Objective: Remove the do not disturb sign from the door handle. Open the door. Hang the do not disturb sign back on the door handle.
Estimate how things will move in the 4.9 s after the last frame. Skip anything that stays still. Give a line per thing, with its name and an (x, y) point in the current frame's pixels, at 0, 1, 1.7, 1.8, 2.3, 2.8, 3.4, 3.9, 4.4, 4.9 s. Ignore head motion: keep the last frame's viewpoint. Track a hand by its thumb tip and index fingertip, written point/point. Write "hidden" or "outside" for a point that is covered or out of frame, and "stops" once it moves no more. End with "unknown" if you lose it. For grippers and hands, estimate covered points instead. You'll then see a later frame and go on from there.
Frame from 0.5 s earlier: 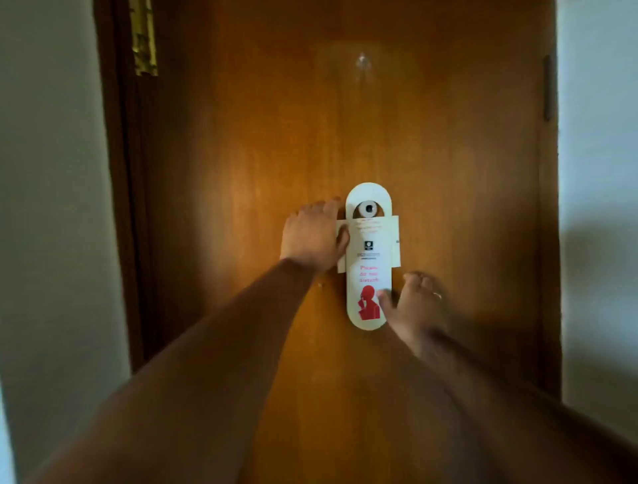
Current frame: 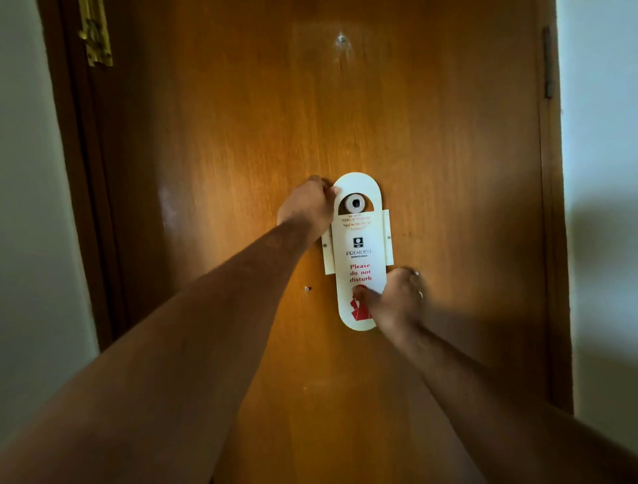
white do not disturb sign: (359, 251) (255, 453) outside outside outside hidden hidden hidden hidden hidden
brown wooden door: (334, 279) (334, 279) (326, 355) (326, 358) (334, 369) outside outside outside outside outside
left hand: (338, 182)/(329, 190) outside outside outside outside outside unknown
right hand: (354, 287)/(388, 276) (270, 440)/(268, 446) outside outside outside unknown

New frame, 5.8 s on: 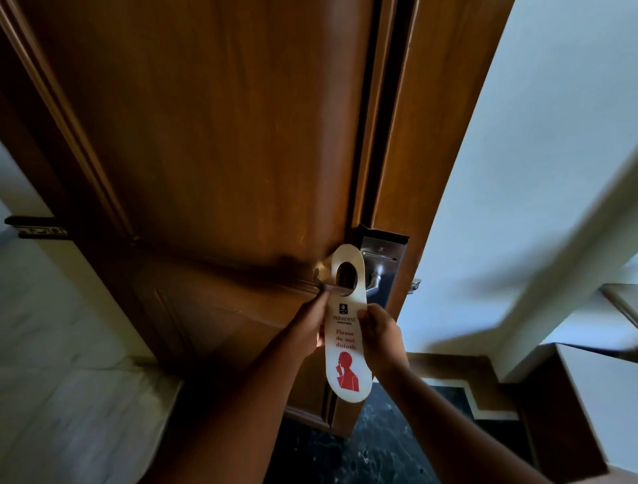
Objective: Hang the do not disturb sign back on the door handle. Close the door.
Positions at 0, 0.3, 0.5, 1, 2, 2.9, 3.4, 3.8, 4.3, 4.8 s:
white do not disturb sign: (346, 322) (358, 315) (365, 310) (364, 311) (379, 295) (379, 295) hidden hidden hidden hidden
brown wooden door: (249, 185) (249, 185) (249, 185) (249, 185) (248, 168) (234, 221) (73, 276) outside outside outside
left hand: (337, 288)/(345, 303) (335, 287)/(345, 301) (340, 297)/(347, 306) (349, 311)/(346, 311) (350, 162)/(342, 113) (229, 243)/(147, 142) unknown
right hand: (361, 309)/(355, 317) (377, 310)/(371, 316) (383, 304)/(377, 313) (380, 317)/(375, 322) (332, 291)/(330, 284) outside outside unknown

